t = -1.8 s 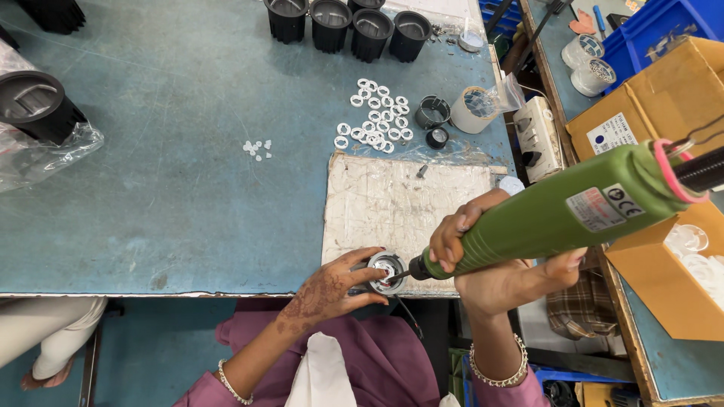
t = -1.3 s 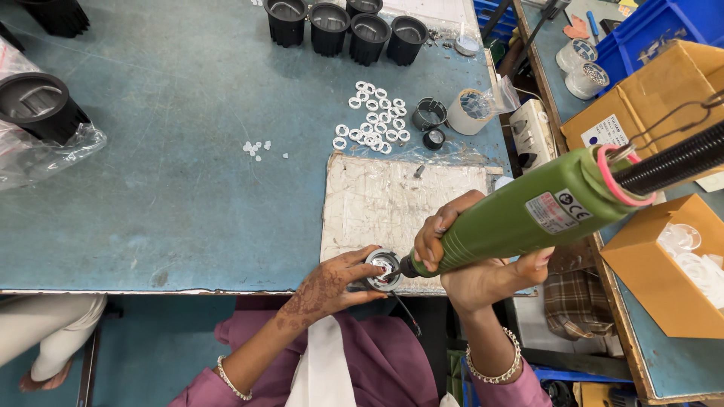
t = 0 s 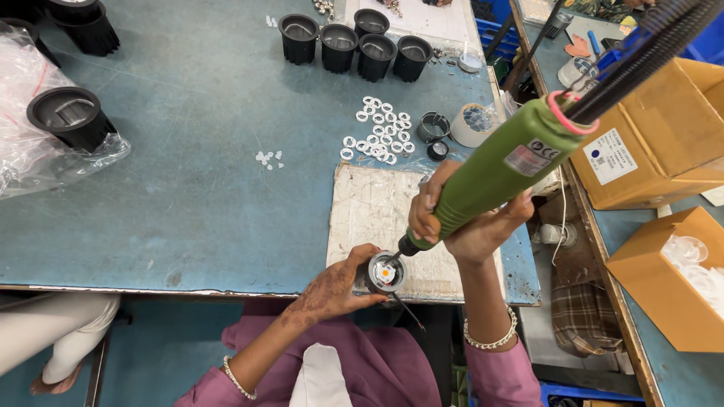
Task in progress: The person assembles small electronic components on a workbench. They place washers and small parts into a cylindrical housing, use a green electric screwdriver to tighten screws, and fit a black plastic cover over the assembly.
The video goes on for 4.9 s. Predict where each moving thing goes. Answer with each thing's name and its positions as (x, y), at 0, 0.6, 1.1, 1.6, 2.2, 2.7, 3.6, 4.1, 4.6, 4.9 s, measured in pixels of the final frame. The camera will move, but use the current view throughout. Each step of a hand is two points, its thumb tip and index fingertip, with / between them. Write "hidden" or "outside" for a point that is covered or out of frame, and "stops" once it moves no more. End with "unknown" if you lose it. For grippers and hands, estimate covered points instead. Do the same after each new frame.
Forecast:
green electric screwdriver: (489, 175) (485, 178) (603, 197) (624, 254) stops
grey cylindrical LED housing with wire: (385, 274) (385, 274) (358, 259) (367, 277) stops
left hand: (382, 302)/(375, 248) (393, 307)/(383, 254) (386, 327)/(358, 287) (386, 390)/(377, 391) outside outside/(447, 398) (409, 341)/(407, 344) (410, 383)/(404, 397) (425, 402)/outside (419, 354)/(413, 368)
right hand: (543, 194)/(439, 207) (554, 207)/(446, 212) outside/(621, 232) outside outside outside/(561, 406) (553, 369)/(557, 376) unknown

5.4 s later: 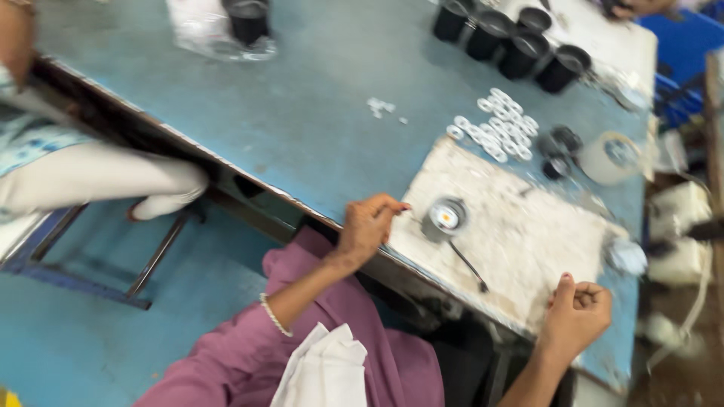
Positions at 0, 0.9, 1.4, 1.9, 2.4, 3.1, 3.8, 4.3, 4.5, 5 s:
grey cylindrical LED housing with wire: (443, 219) (443, 219) (443, 219) (443, 219) (421, 214) (416, 239) (413, 233) (413, 227) (413, 229) (408, 225)
left hand: (398, 209)/(405, 212) (309, 265)/(298, 243) (174, 295)/(172, 282) (198, 308)/(25, 110) (350, 235)/(339, 136) (384, 222)/(395, 149) (378, 219)/(390, 149) (382, 214)/(390, 157) (380, 220)/(388, 159) (374, 218)/(386, 156)

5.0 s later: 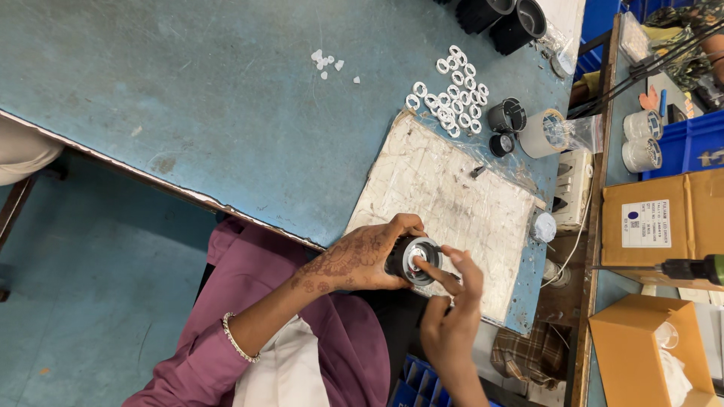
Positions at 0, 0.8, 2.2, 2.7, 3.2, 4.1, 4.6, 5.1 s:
grey cylindrical LED housing with wire: (414, 259) (409, 257) (388, 244) (396, 252) (396, 254) (397, 249) (395, 245) (395, 243)
black plastic ring: (501, 145) (501, 145) (473, 209) (467, 219) stops
small round reflector lens: (505, 142) (505, 142) (505, 142) (482, 153) (483, 218) (417, 251) (406, 246) (406, 244)
left hand: (411, 287)/(419, 225) (401, 284)/(412, 221) (385, 250)/(377, 225) (371, 209)/(378, 209) (391, 288)/(405, 210) (390, 283)/(404, 201) (393, 279)/(405, 198) (392, 277)/(404, 197)
right hand: (445, 293)/(455, 257) (430, 267)/(425, 253) (463, 211)/(476, 196) (468, 145)/(494, 146) (486, 237)/(481, 201) (416, 273)/(425, 236) (405, 264)/(404, 229) (405, 257)/(407, 229)

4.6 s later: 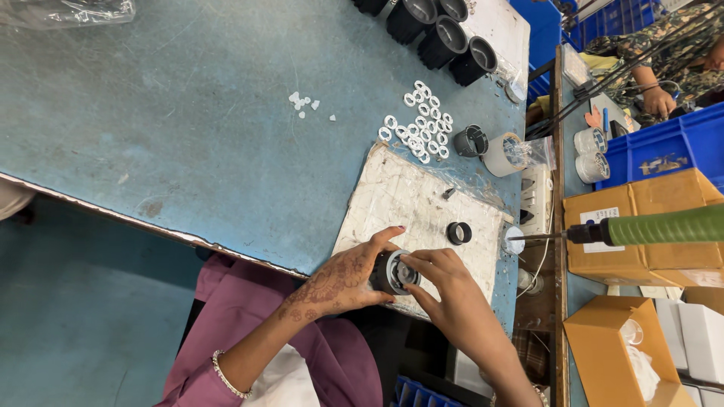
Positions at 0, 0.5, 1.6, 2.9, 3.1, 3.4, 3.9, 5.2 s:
small round reflector lens: (404, 271) (394, 245) hidden hidden hidden hidden hidden hidden
small grey wire clamp: (449, 192) (449, 192) (449, 192) (449, 192) (449, 192) (450, 202) (421, 268) (421, 274)
left hand: (395, 305)/(401, 227) (395, 303)/(400, 226) (410, 296)/(395, 253) (419, 293)/(423, 267) (416, 294)/(421, 267) (414, 293)/(421, 256) (417, 291)/(418, 242) (413, 283)/(418, 269)
right hand: (406, 290)/(403, 257) (406, 283)/(405, 256) (394, 297)/(405, 283) (448, 286)/(441, 276) (452, 224)/(462, 208) (442, 204)/(450, 194) (422, 273)/(424, 258) (434, 267)/(429, 260)

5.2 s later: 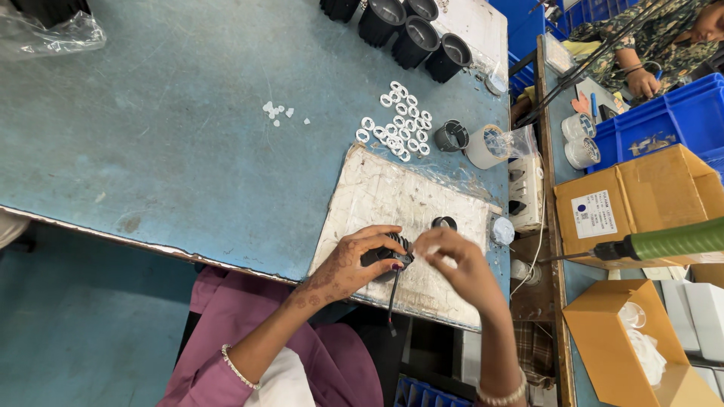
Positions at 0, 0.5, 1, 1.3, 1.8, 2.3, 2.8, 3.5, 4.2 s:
green electric screwdriver: (673, 242) (673, 242) (673, 242) (673, 242) (673, 242) (673, 242) (673, 242) (673, 242) (609, 208)
right hand: (418, 252)/(413, 246) (412, 200)/(412, 194) (414, 257)/(412, 250) (417, 268)/(414, 255) (422, 206)/(421, 197) (417, 254)/(413, 247) (407, 261)/(405, 249) (663, 246)/outside outside/(661, 212)

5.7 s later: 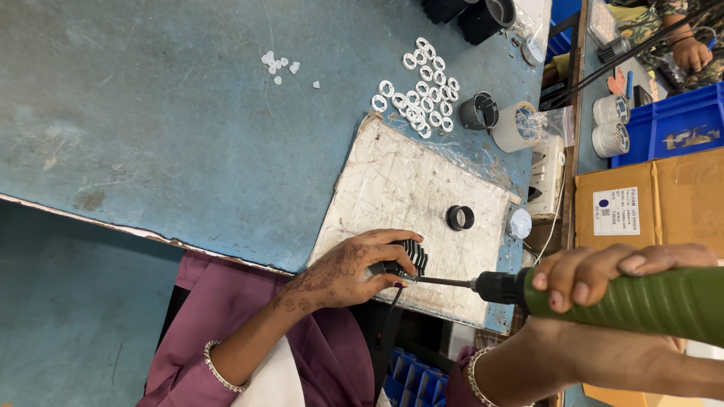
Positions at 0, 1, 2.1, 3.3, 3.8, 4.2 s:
green electric screwdriver: (633, 298) (662, 329) (665, 372) outside outside outside
grey cylindrical LED housing with wire: (402, 260) (394, 266) (398, 270) (405, 282) stops
small grey wire clamp: (407, 277) (406, 281) (410, 286) (407, 295) (410, 293) (410, 290)
left hand: (401, 287)/(408, 277) (397, 292)/(402, 276) (400, 296)/(406, 281) (409, 312)/(427, 260) (414, 310)/(428, 258) (415, 308)/(428, 255)
right hand: outside/(618, 292) outside/(623, 286) outside/(590, 285) outside/(591, 315) outside/(635, 323) outside/(617, 310)

